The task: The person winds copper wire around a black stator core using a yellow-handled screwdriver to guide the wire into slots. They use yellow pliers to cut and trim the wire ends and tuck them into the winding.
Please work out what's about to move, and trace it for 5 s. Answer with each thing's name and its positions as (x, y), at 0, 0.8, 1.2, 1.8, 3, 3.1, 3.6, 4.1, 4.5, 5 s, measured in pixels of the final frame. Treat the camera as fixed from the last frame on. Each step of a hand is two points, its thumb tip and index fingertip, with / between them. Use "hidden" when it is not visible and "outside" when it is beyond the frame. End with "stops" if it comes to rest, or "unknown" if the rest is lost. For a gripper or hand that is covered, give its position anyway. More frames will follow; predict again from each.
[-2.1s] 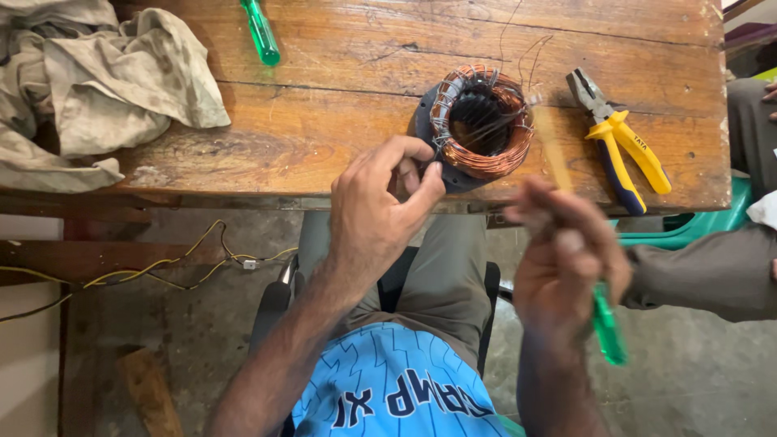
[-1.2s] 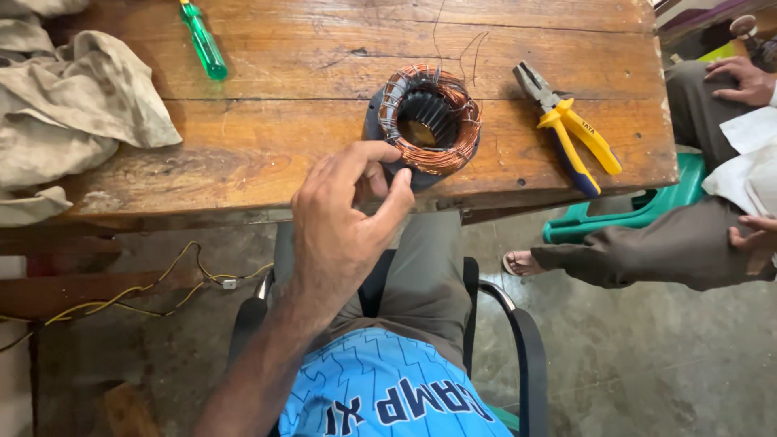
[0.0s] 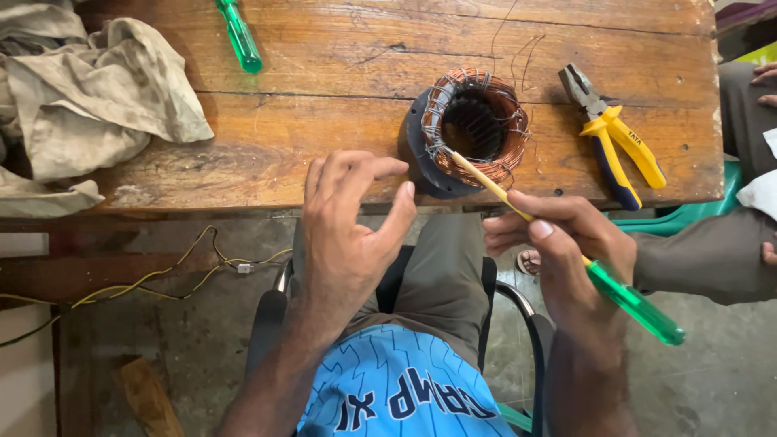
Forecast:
long screwdriver with green handle and yellow shaft: (561, 240) (514, 248) (533, 264) (548, 254) (538, 262) (566, 293) (545, 314) (517, 284) (464, 285) (497, 267)
left hand: (407, 192)/(396, 168) (425, 185)/(416, 160) (420, 173)/(413, 151) (428, 164)/(421, 158) (417, 175)/(409, 153) (428, 178)/(418, 155) (419, 181)/(410, 177) (411, 184)/(402, 185) (344, 206)/(330, 184) (309, 234)/(293, 214)
right hand: (540, 223)/(521, 197) (510, 234)/(486, 207) (519, 256)/(494, 228) (529, 239)/(494, 213) (554, 263)/(517, 234) (588, 296)/(536, 265) (558, 316)/(517, 279) (507, 270)/(479, 248) (450, 256)/(417, 259) (482, 235)/(448, 225)

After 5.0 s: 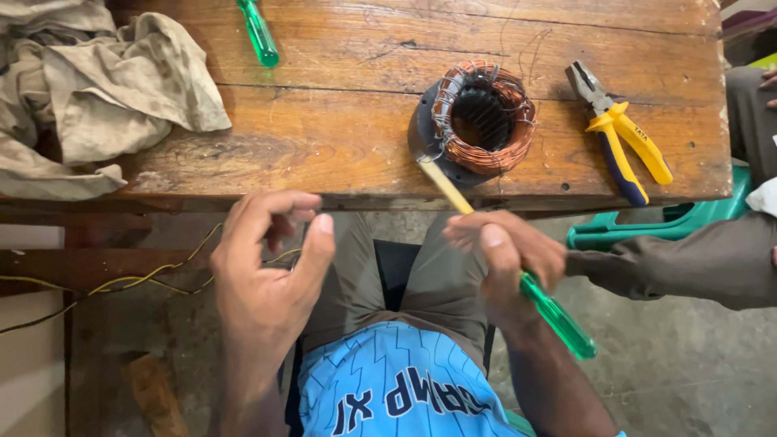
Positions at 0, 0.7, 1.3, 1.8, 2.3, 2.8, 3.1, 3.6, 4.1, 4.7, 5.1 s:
long screwdriver with green handle and yellow shaft: (504, 255) (525, 290) (166, 220) (477, 120) outside (536, 15) stops
yellow and blue pliers: (616, 126) (616, 126) (616, 126) (616, 126) (616, 126) (606, 120) (624, 137) (449, 249) (445, 207) (443, 217) (414, 247)
left hand: (321, 220)/(307, 200) (257, 258)/(239, 241) (334, 293)/(327, 281) (364, 255)/(349, 226) (446, 170)/(418, 118) (415, 160)/(409, 155) (420, 164)/(414, 156) (410, 164)/(406, 152) (412, 174)/(405, 164) (415, 174)/(404, 168) (311, 122)/(305, 123)
right hand: (488, 225)/(456, 216) (523, 267)/(494, 249) (121, 306)/(76, 308) unknown

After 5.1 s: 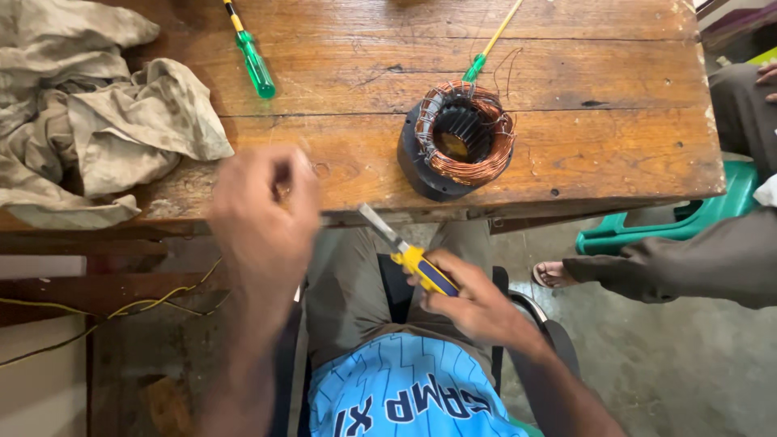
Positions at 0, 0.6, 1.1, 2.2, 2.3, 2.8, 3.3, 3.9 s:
long screwdriver with green handle and yellow shaft: (490, 45) (490, 45) (490, 45) (696, 47) (730, 107) (572, 229) (549, 253) (519, 253)
yellow and blue pliers: (413, 260) (616, 164) (608, 137) stops
left hand: (303, 149)/(298, 150) (416, 180)/(408, 162) (427, 159)/(416, 152) (415, 98)/(420, 97) (389, 110)/(387, 86) (427, 179)/(420, 170) (426, 175)/(419, 173) (407, 219)/(398, 211)
right hand: (430, 301)/(416, 278) (598, 198)/(621, 185) (604, 151)/(617, 132) (667, 44)/(654, 47) (720, 113)/(708, 111) (577, 223)/(633, 231) (552, 256)/(612, 266) (521, 246)/(573, 254)

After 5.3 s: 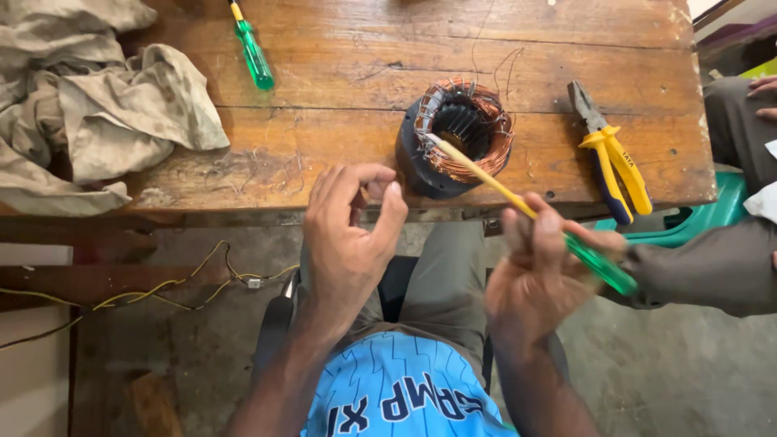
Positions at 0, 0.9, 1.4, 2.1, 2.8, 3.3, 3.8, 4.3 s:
long screwdriver with green handle and yellow shaft: (529, 212) (537, 234) (259, 348) (575, 280) (586, 277) (480, 319) (626, 263) (601, 263)
left hand: (395, 186)/(389, 172) (420, 161)/(418, 154) (386, 218)/(372, 205) (425, 164)/(417, 152) (419, 175)/(412, 163) (416, 167)/(410, 161) (416, 182)/(408, 171) (421, 166)/(418, 158)
right hand: (554, 220)/(581, 226) (555, 229)/(585, 233) (234, 366)/(233, 357) (584, 281)/(615, 293) (602, 278)/(628, 289) (516, 320)/(541, 298) (654, 269)/(655, 269) (634, 269)/(644, 270)

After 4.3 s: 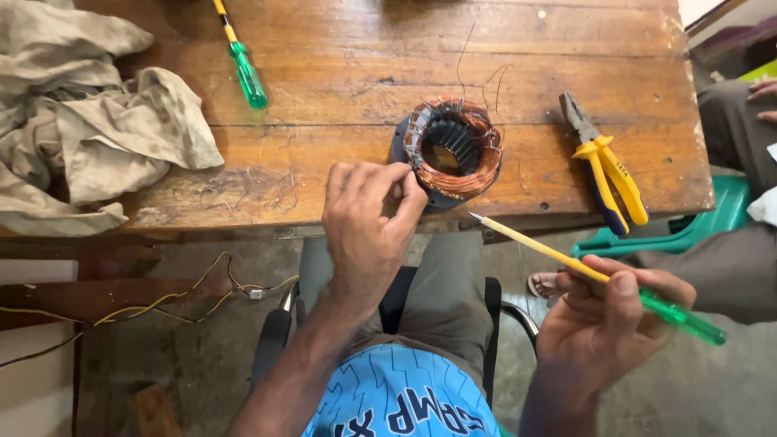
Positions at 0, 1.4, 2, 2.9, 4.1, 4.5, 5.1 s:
long screwdriver with green handle and yellow shaft: (595, 274) (494, 252) (487, 287) (428, 291) outside outside (539, 252)
left hand: (413, 181)/(409, 173) (385, 197)/(376, 183) (405, 179)/(399, 175) (240, 231)/(232, 224) unknown
right hand: (628, 280)/(638, 281) (482, 259)/(508, 265) (478, 281)/(487, 286) (423, 301)/(429, 296) outside outside (565, 288)/(596, 264)

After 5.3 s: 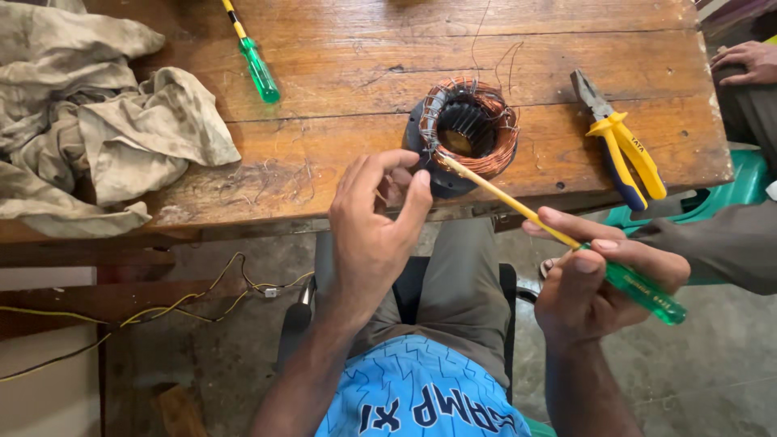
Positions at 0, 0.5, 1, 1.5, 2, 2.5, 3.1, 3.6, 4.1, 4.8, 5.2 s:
long screwdriver with green handle and yellow shaft: (559, 235) (554, 234) (534, 245) (529, 248) (527, 250) (444, 232) (333, 279) (603, 301) (528, 270) (538, 249) (530, 247)
left hand: (423, 177)/(411, 160) (423, 157)/(414, 156) (416, 168)/(407, 161) (429, 158)/(436, 129) (434, 160)/(435, 136) (426, 153)/(434, 124) (273, 228)/(272, 208) (428, 161)/(428, 144) (435, 143)/(433, 121) (418, 152)/(401, 136) (436, 170)/(423, 162)
right hand: (593, 254)/(618, 240) (572, 247)/(610, 241) (554, 264)/(581, 258) (546, 263)/(571, 255) (529, 260)/(560, 257) (429, 271)/(418, 272) (320, 329)/(310, 352) (537, 355)/(548, 322) (550, 338)/(532, 295) (569, 291)/(539, 261) (548, 271)/(545, 252)

